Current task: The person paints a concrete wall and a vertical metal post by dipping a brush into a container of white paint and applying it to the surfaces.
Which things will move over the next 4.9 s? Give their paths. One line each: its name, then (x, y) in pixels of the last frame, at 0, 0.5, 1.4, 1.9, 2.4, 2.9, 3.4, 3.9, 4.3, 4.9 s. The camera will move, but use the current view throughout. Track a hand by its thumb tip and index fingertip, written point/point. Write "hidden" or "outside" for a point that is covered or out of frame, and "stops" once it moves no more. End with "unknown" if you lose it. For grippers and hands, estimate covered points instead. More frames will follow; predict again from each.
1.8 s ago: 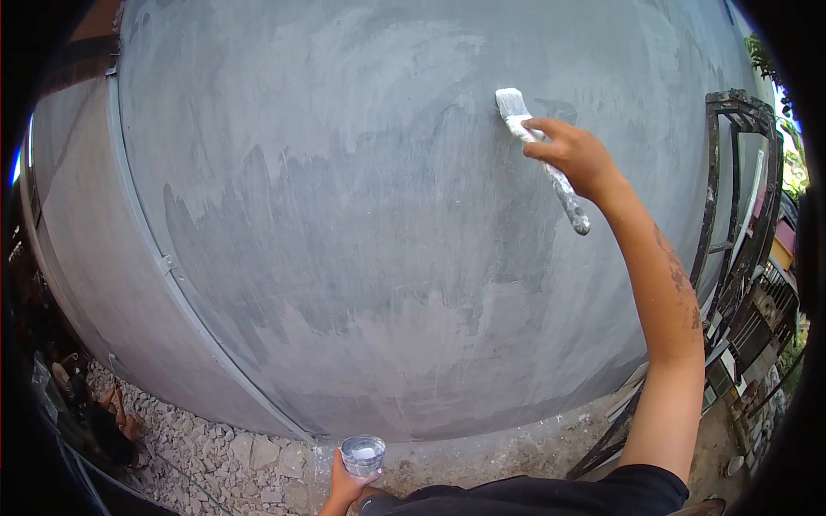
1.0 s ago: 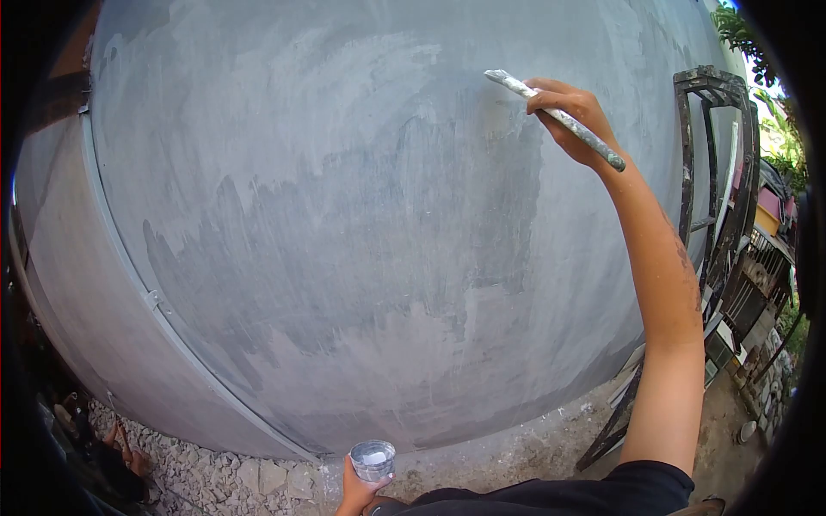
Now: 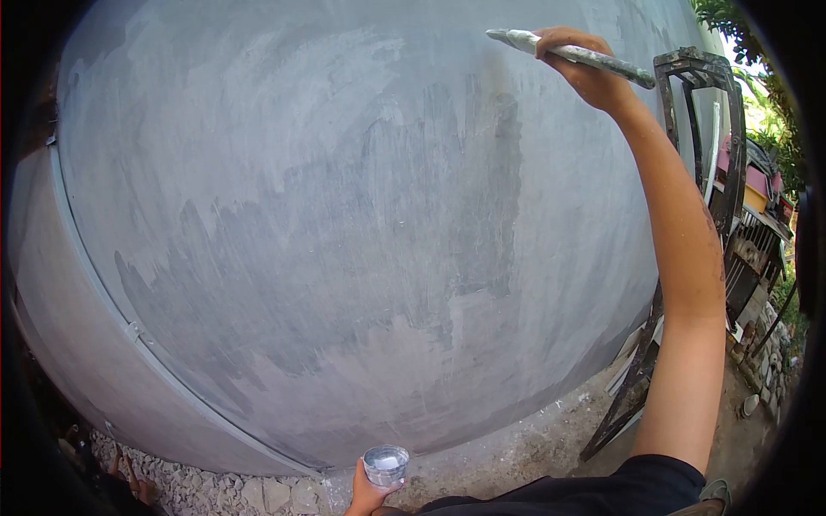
paint-covered flat paintbrush: (568, 52) (552, 217) (538, 307) (515, 381) (530, 252) (550, 236) (523, 269) (503, 300) (488, 357) (492, 355)
clear plastic cup of white paint: (385, 467) (390, 470) (391, 484) (389, 490) (394, 484) (393, 480) (391, 482) (385, 480) stops
left hand: (405, 483)/(376, 459) (409, 486)/(382, 461) (415, 497)/(382, 474) (413, 504)/(380, 482) (417, 498)/(384, 474) (418, 493)/(385, 472) (414, 494)/(382, 472) (409, 492)/(376, 470) stops
right hand: (542, 62)/(541, 60) (545, 227)/(542, 231) (535, 315)/(527, 314) (519, 378)/(511, 379) (532, 256)/(523, 257) (541, 241)/(537, 241) (517, 267)/(510, 264) (498, 304)/(491, 303) (490, 355)/(483, 357) (499, 357)/(489, 358)

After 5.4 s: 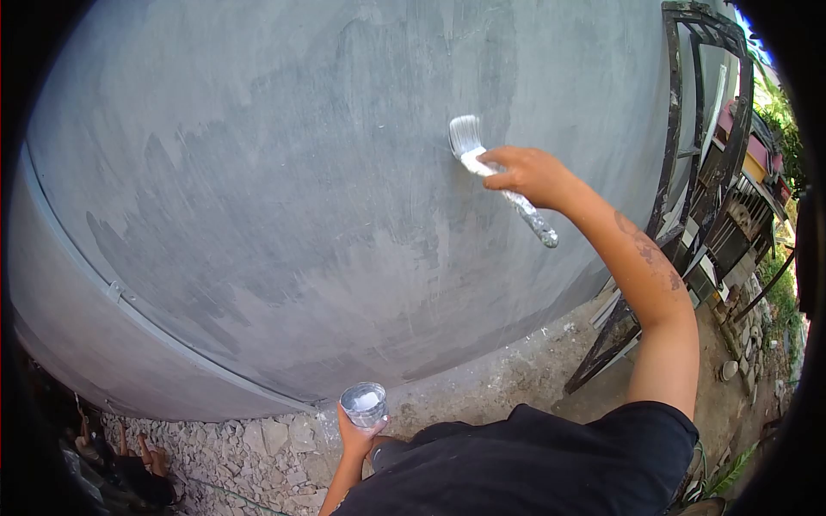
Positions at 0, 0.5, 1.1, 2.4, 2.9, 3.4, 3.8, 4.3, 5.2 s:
paint-covered flat paintbrush: (499, 179) (559, 64) (584, 14) (512, 273) (484, 303) (497, 266) (519, 224) (476, 310) (478, 240)
clear plastic cup of white paint: (364, 406) (360, 395) (374, 392) (362, 409) (359, 410) (354, 402) (353, 394) (353, 402) (369, 420)
left hand: (390, 419)/(354, 397) (385, 408)/(349, 387) (399, 405)/(365, 382) (388, 423)/(353, 400) (383, 425)/(349, 402) (377, 413)/(345, 391) (378, 408)/(346, 385) (377, 414)/(345, 393) (394, 433)/(361, 409)
right hand: (502, 182)/(490, 184) (549, 61)/(544, 59) (562, 7)/(557, 9) (503, 268)/(509, 265) (483, 300)/(483, 296) (501, 263)/(500, 255) (526, 229)/(524, 215) (472, 305)/(476, 302) (478, 235)/(481, 231)

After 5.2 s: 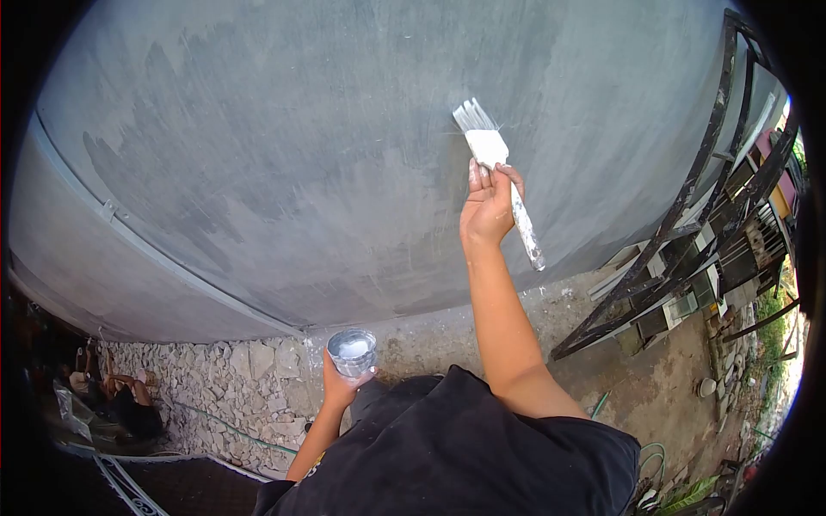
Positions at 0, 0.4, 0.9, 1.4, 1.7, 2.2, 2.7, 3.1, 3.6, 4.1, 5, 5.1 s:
paint-covered flat paintbrush: (499, 174) (500, 272) (554, 190) (584, 327) (587, 370) (528, 309) (362, 317) (230, 262) (241, 261) (214, 236) hidden hidden
clear plastic cup of white paint: (352, 353) (351, 357) (356, 354) (349, 367) (331, 361) (270, 384) (243, 436) (223, 437) (208, 416) (209, 409) (212, 360) (209, 360)
left hand: (377, 371)/(345, 341) (379, 375)/(344, 343) (383, 371)/(349, 342) (368, 382)/(332, 358) (354, 376)/(317, 352) (292, 393)/(255, 380) (263, 438)/(234, 434) (240, 438)/(214, 435) (226, 419)/(199, 414) (227, 416)/(202, 405) (231, 374)/(196, 348) (228, 371)/(191, 346)
right hand: (500, 169)/(504, 166) (497, 252)/(500, 251) (555, 187)/(558, 184) (545, 373)/(545, 377) (586, 359)/(580, 365) (527, 301)/(527, 298) (360, 324)/(355, 322) (236, 266)/(227, 263) (244, 275)/(247, 272) (219, 251)/(221, 253) (477, 408)/(475, 403) (472, 393)/(470, 388)

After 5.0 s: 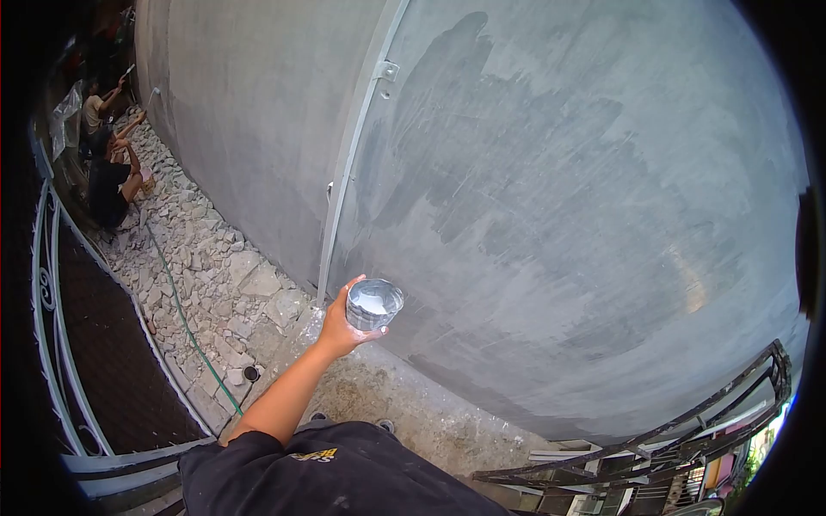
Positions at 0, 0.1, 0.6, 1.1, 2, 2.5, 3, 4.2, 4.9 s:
paint-covered flat paintbrush: hidden hidden hidden (357, 384) (446, 389) (423, 364) (357, 283) (383, 162) (373, 192)
clear plastic cup of white paint: (373, 306) (376, 306) (337, 386) (276, 401) (291, 332) (316, 317) (269, 297) (269, 215) (224, 207)
left hand: (386, 334)/(361, 279) (391, 332)/(364, 275) (349, 407)/(327, 365) (292, 418)/(259, 386) (307, 354)/(280, 314) (329, 340)/(304, 301) (290, 313)/(259, 285) (282, 238)/(267, 205) (230, 228)/(229, 196)
right hand: (461, 474)/(459, 469) (467, 462)/(465, 457) (430, 447)/(430, 443) (349, 390)/(349, 384) (435, 389)/(437, 388) (418, 369)/(416, 363) (361, 294)/(351, 286) (377, 170)/(375, 166) (369, 195)/(366, 187)

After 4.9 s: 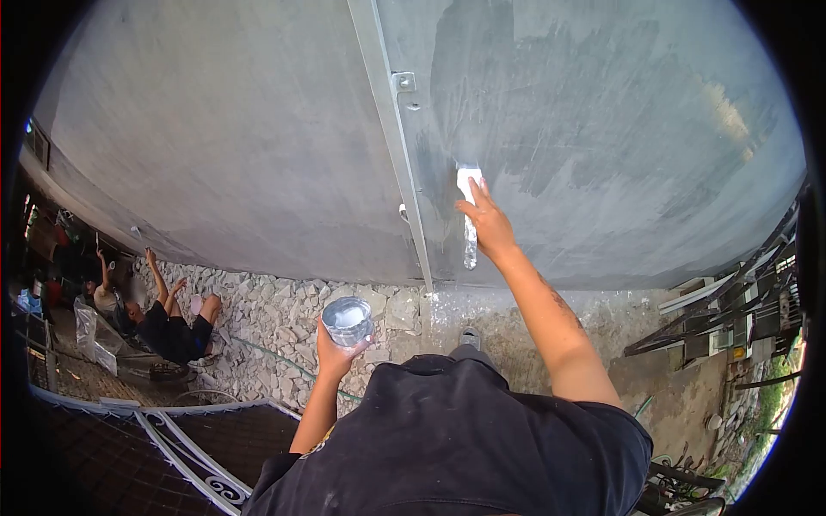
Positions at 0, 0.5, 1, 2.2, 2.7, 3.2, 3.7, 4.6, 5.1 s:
paint-covered flat paintbrush: (470, 209) (459, 268) (474, 129) (486, 208) (568, 55) (520, 75) (481, 111) (464, 138) (450, 10)
clear plastic cup of white paint: (347, 322) (339, 339) (320, 348) (311, 367) (290, 368) (293, 374) (296, 365) (285, 378) (292, 365)
left hand: (372, 336)/(340, 308) (365, 354)/(331, 328) (344, 359)/(310, 338) (336, 378)/(300, 355) (316, 380)/(279, 358) (318, 386)/(281, 365) (320, 377)/(284, 355) (311, 388)/(274, 368) (319, 377)/(283, 354)
right hand: (468, 214)/(459, 208) (459, 277)/(454, 277) (464, 148)/(458, 144) (494, 219)/(488, 216) (560, 54)/(551, 42) (537, 93)/(522, 90) (503, 119)/(479, 118) (477, 147)/(468, 149) (461, 19)/(456, 16)

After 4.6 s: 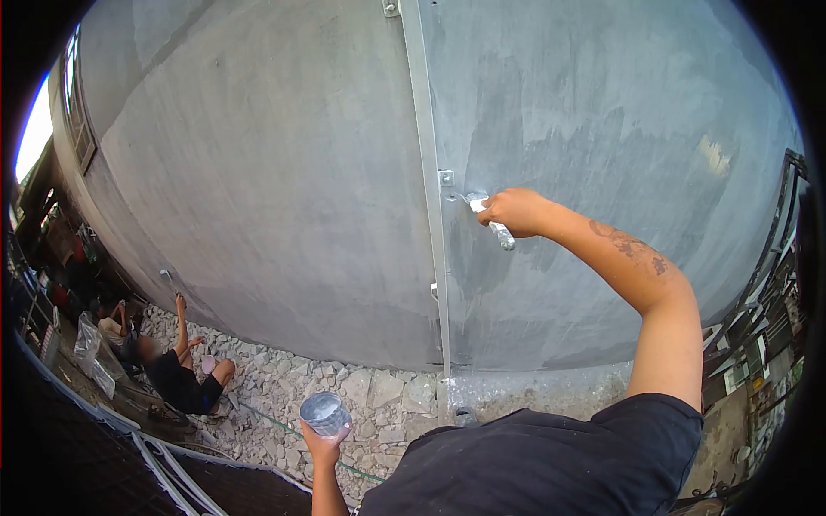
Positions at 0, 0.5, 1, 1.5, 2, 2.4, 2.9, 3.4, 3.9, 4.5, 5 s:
paint-covered flat paintbrush: (490, 218) (485, 130) (464, 263) (473, 187) (467, 303) (457, 367) (484, 375) (582, 425) (572, 439) (563, 429) (566, 431)
clear plastic cup of white paint: (325, 415) (333, 404) (349, 400) (347, 400) (353, 428) (310, 435) (263, 419) (309, 381) (389, 378) (386, 368) (386, 370)
left hand: (350, 427)/(315, 406) (359, 417)/(325, 395) (376, 414)/(343, 390) (373, 411)/(340, 392) (377, 435)/(344, 420) (334, 439)/(298, 430) (288, 423)/(255, 410) (334, 391)/(298, 374) (410, 389)/(382, 368) (411, 381)/(379, 358) (411, 382)/(380, 360)
right hand: (500, 224)/(493, 225) (491, 136)/(489, 135) (475, 270)/(469, 268) (476, 201)/(481, 201) (467, 314)/(463, 311) (459, 373)/(453, 372) (478, 382)/(475, 378) (583, 393)/(576, 401) (598, 407)/(584, 419) (593, 420)/(569, 431) (577, 416)/(561, 429)

